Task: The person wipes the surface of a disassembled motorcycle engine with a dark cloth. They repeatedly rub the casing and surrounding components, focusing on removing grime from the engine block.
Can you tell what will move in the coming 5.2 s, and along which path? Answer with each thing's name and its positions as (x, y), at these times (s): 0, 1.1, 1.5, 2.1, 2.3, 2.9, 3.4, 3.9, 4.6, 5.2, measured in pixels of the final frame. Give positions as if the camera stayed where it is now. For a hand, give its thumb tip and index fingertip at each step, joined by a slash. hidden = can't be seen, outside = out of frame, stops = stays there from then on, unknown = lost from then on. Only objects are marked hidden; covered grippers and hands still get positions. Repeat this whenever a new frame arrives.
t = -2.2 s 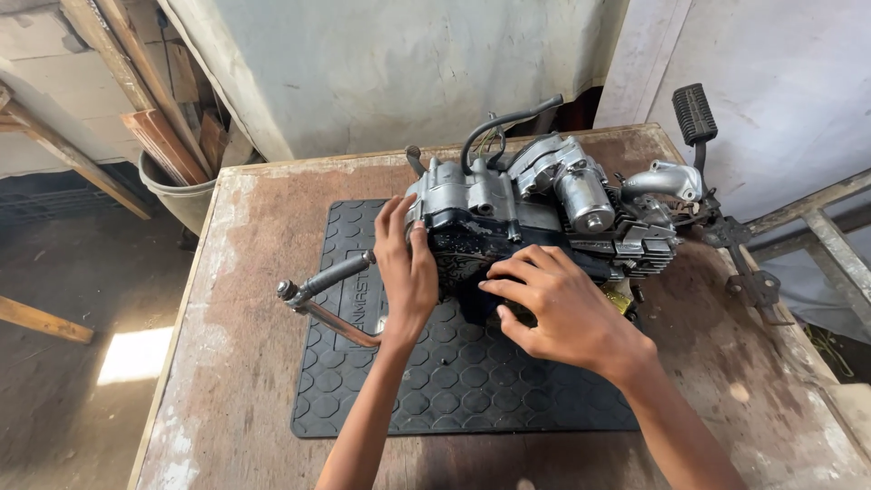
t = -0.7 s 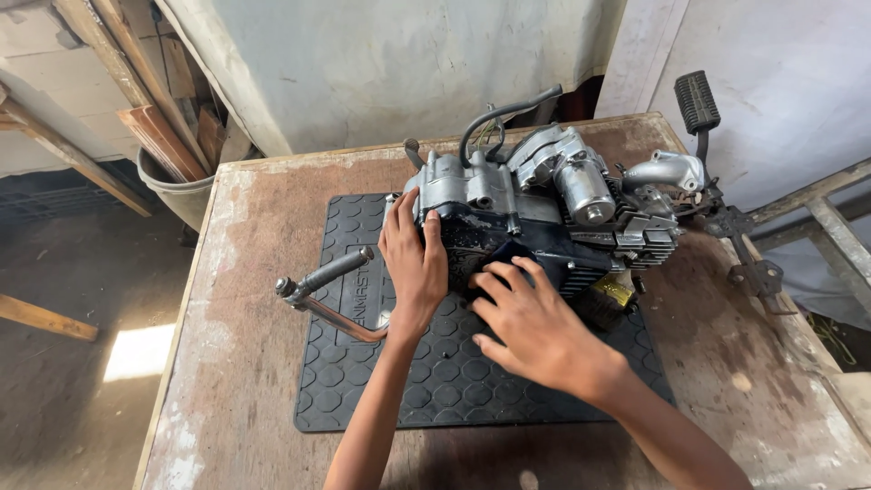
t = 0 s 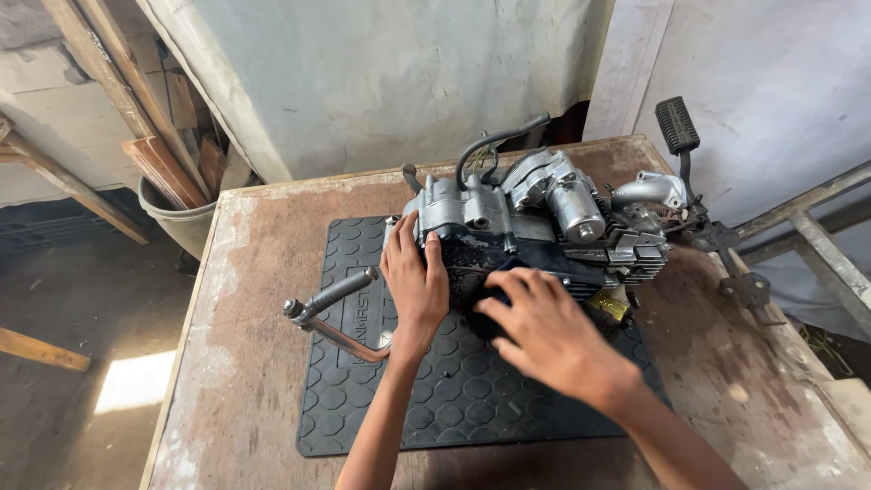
dark blue cloth: (493, 308) (531, 257) (554, 269) (559, 266) (553, 265) (545, 244) (538, 240) (543, 240) (542, 252) (539, 230)
right hand: (501, 339)/(494, 307) (479, 287)/(456, 249) (488, 300)/(499, 235) (476, 293)/(490, 231) (499, 289)/(504, 226) (493, 278)/(523, 233) (489, 275)/(517, 222) (493, 274)/(517, 217) (495, 307)/(526, 250) (515, 279)/(540, 229)

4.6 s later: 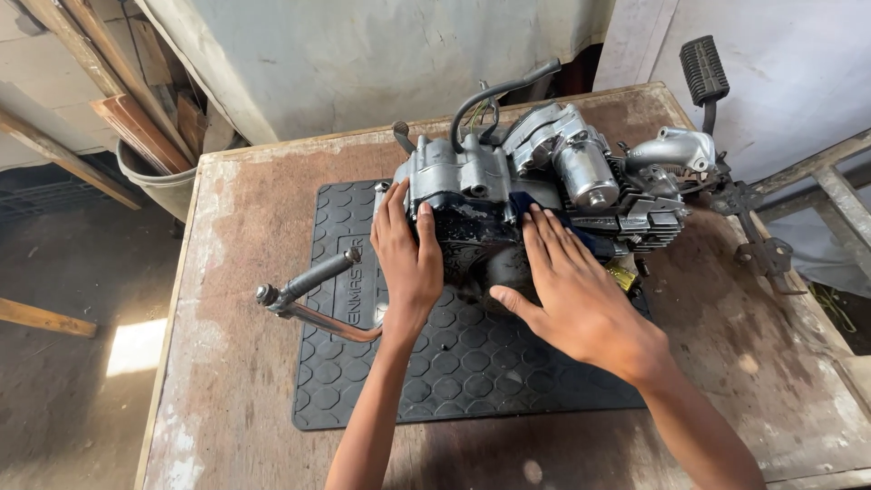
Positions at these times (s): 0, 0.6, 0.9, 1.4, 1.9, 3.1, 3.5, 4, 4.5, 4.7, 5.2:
dark blue cloth: (544, 223) (542, 199) (552, 225) (545, 219) (547, 215) (541, 204) (537, 215) (536, 214) (532, 207) stops
right hand: (492, 285)/(527, 220) (514, 255)/(542, 196) (498, 295)/(529, 223) (495, 304)/(523, 226) (495, 291)/(532, 217) (503, 266)/(535, 201) (503, 281)/(534, 213) (509, 278)/(534, 216) (510, 270)/(530, 211) (508, 262)/(529, 205) (506, 276)/(531, 207)

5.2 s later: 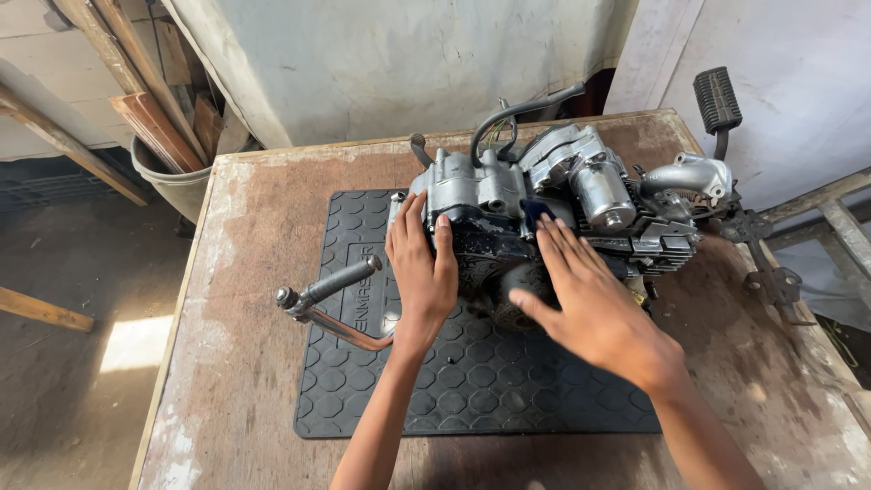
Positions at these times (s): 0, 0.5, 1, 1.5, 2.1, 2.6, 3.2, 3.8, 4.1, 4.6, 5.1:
dark blue cloth: (547, 223) (547, 219) (547, 221) (537, 222) (539, 241) (544, 246) (505, 236) (513, 248) (556, 253) (579, 252) (579, 246)
right hand: (519, 290)/(546, 223) (515, 280)/(545, 213) (509, 290)/(544, 218) (501, 290)/(534, 219) (488, 304)/(511, 236) (489, 313)/(506, 246) (481, 306)/(487, 234) (495, 334)/(501, 261) (510, 328)/(540, 256) (515, 312)/(542, 244) (531, 290)/(547, 232)

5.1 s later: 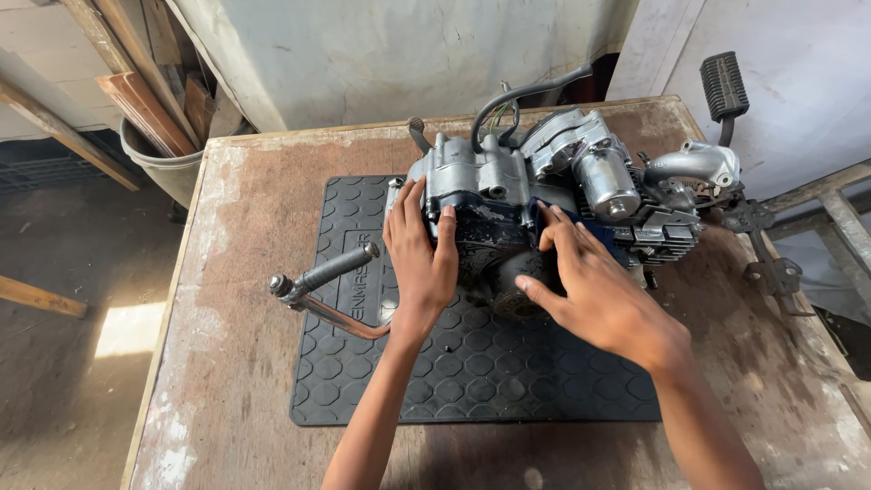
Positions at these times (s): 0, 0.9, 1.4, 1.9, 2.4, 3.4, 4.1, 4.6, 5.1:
right hand: (530, 278)/(547, 220) (517, 291)/(554, 251) (520, 287)/(558, 250) (515, 301)/(557, 268) (514, 303)/(554, 266) (518, 303)/(559, 280) (532, 309)/(560, 292) (530, 304)/(560, 218) (539, 300)/(547, 209)

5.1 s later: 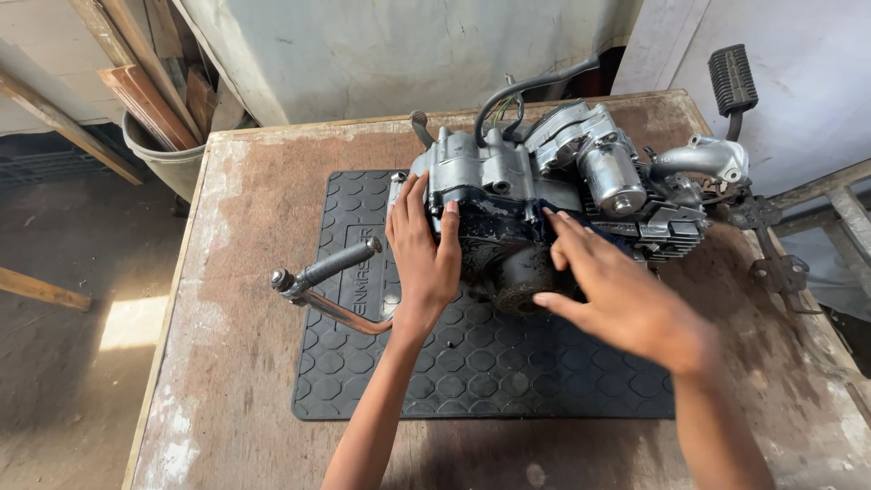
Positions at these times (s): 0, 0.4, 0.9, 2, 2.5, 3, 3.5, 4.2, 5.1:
dark blue cloth: (582, 231) (569, 254) (552, 262) (532, 261) (532, 262) (532, 270) (538, 268) stops
right hand: (541, 297)/(550, 205) (529, 331)/(558, 306) (534, 327)/(553, 301) (522, 284)/(517, 271) (511, 284)/(509, 282) (515, 284)/(514, 260) (515, 293)/(525, 208) (522, 288)/(551, 193) (520, 294)/(545, 201)

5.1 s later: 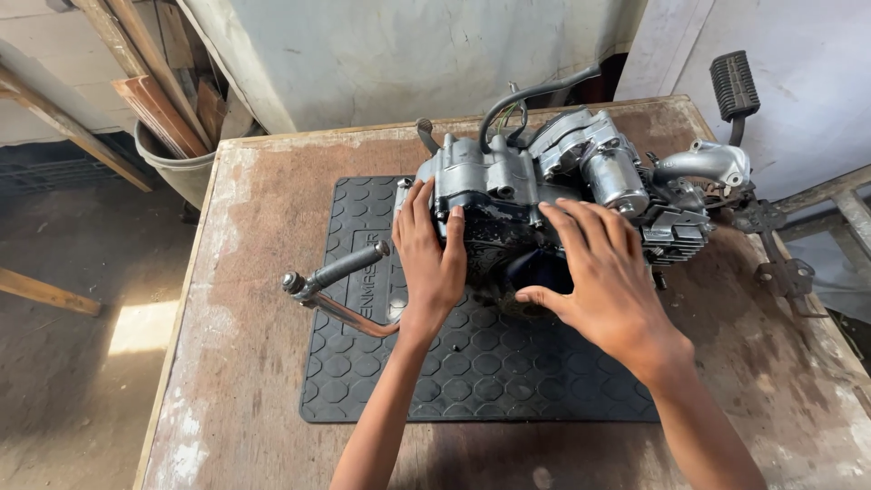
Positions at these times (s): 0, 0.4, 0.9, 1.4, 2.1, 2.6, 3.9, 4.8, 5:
dark blue cloth: (544, 272) (540, 272) (548, 287) (547, 290) (528, 288) (527, 290) (561, 290) (534, 313) (525, 305)
right hand: (524, 297)/(549, 205) (526, 299)/(526, 204) (529, 309)/(526, 209) (528, 308)/(518, 218) (513, 311)/(517, 221) (515, 311)/(518, 222) (537, 303)/(526, 224) (530, 270)/(530, 229) (512, 266)/(519, 227)

